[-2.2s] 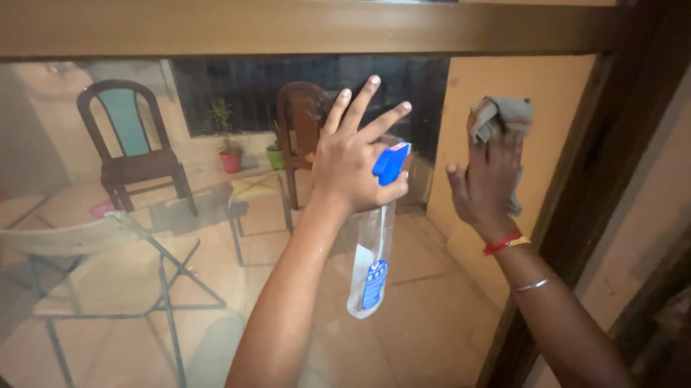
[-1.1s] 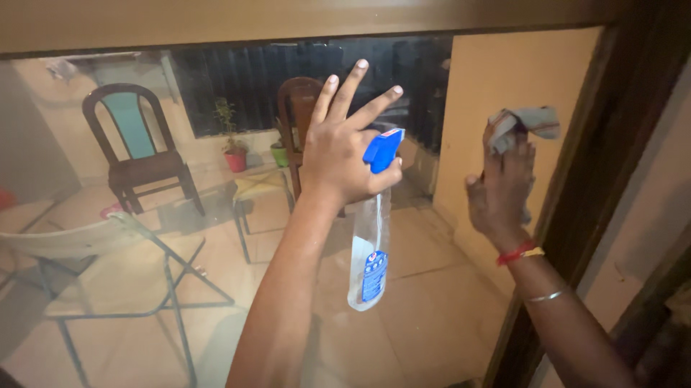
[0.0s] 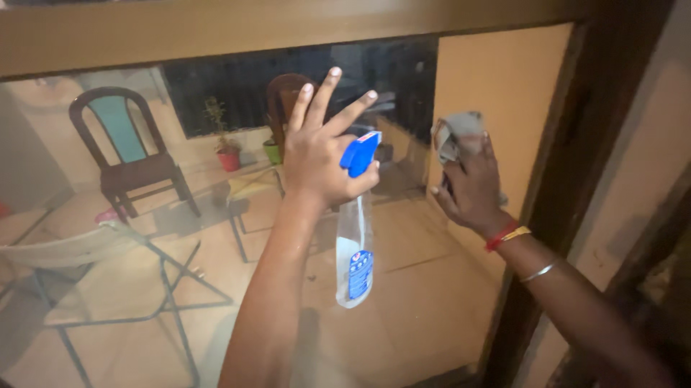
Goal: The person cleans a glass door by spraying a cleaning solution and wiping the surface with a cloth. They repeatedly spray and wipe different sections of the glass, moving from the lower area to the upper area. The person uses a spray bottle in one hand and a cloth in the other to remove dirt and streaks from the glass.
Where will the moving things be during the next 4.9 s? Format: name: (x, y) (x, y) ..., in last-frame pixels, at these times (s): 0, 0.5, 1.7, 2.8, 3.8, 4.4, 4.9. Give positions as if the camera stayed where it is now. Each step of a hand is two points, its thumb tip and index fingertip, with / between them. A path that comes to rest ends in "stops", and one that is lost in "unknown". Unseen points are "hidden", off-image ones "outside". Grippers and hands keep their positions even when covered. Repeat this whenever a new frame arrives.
clear spray bottle with blue trigger head: (355, 221) (373, 229) (358, 308) (354, 309) (359, 313) (355, 316) (350, 319)
grey cloth with orange stripes: (460, 138) (451, 148) (416, 195) (439, 239) (442, 232) (436, 243) (447, 236)
left hand: (370, 165)/(370, 150) (380, 181)/(379, 163) (357, 275)/(356, 257) (357, 283)/(354, 270) (362, 287)/(359, 274) (355, 290)/(350, 275) (357, 283)/(343, 264)
right hand: (430, 188)/(443, 164) (433, 191)/(442, 157) (424, 232)/(426, 228) (437, 246)/(436, 230) (433, 233)/(440, 214) (435, 246)/(430, 229) (436, 246)/(441, 223)

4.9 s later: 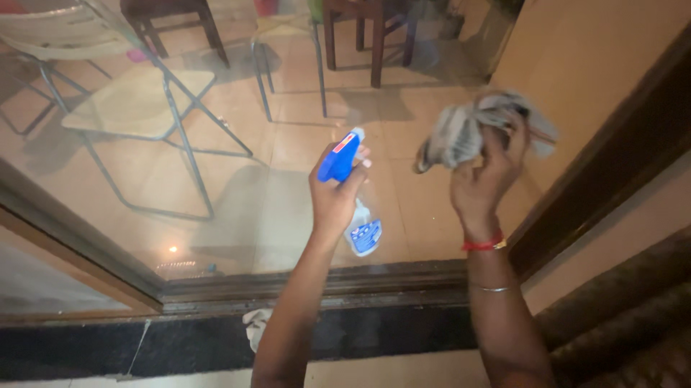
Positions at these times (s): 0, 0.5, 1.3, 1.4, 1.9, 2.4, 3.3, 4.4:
clear spray bottle with blue trigger head: (352, 194) (343, 190) (340, 190) (342, 193) (324, 188) (337, 196) stops
grey cloth with orange stripes: (480, 129) (561, 129) (567, 113) (539, 114) (523, 114) (440, 130) (540, 124) (505, 129)
left hand: (366, 162)/(356, 140) (350, 156)/(339, 135) (348, 158)/(338, 139) (353, 158)/(343, 139) (333, 156)/(323, 139) (351, 164)/(343, 142) (346, 164)/(340, 149) (352, 165)/(348, 148)
right hand: (463, 139)/(478, 113) (550, 131)/(574, 110) (512, 132)/(557, 92) (486, 142)/(513, 98) (478, 136)/(507, 92) (410, 161)/(425, 114) (493, 142)/(514, 101) (506, 141)/(521, 127)

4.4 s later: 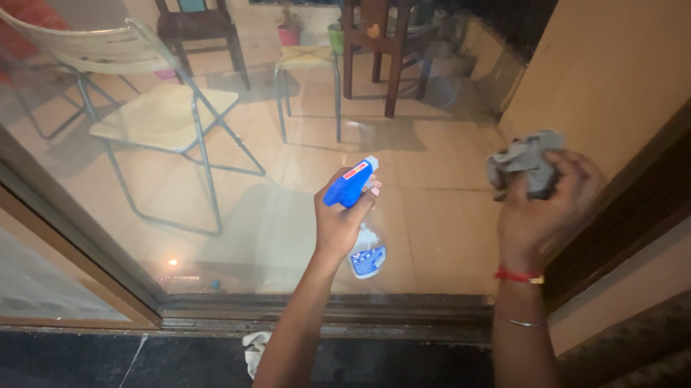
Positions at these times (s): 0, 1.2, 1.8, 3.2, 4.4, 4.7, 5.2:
clear spray bottle with blue trigger head: (358, 219) (353, 219) (354, 221) (351, 219) (343, 220) stops
grey cloth with orange stripes: (526, 164) (557, 165) (509, 153) (544, 148) (518, 158) (467, 163) (510, 165)
left hand: (374, 190)/(370, 172) (369, 191)/(365, 174) (368, 192)/(363, 170) (369, 191)/(366, 171) (361, 190)/(356, 173) stops
right hand: (527, 175)/(543, 163) (563, 189)/(578, 160) (504, 165)/(521, 132) (511, 166)/(535, 139) (488, 173)/(507, 148) (445, 181)/(448, 159) (476, 181)/(492, 157)

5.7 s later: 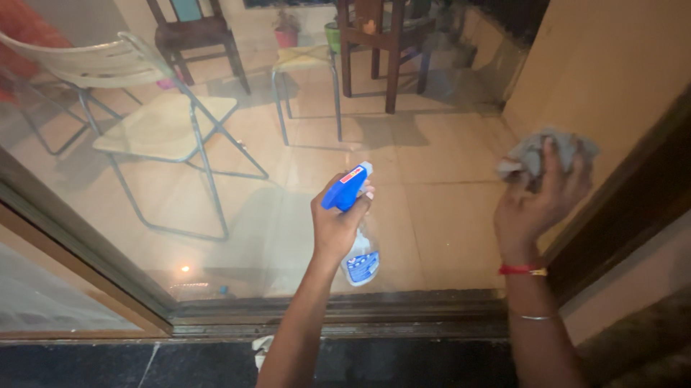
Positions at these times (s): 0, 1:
grey cloth with orange stripes: (545, 156) (529, 154)
right hand: (522, 174)/(543, 146) (507, 172)/(518, 140)

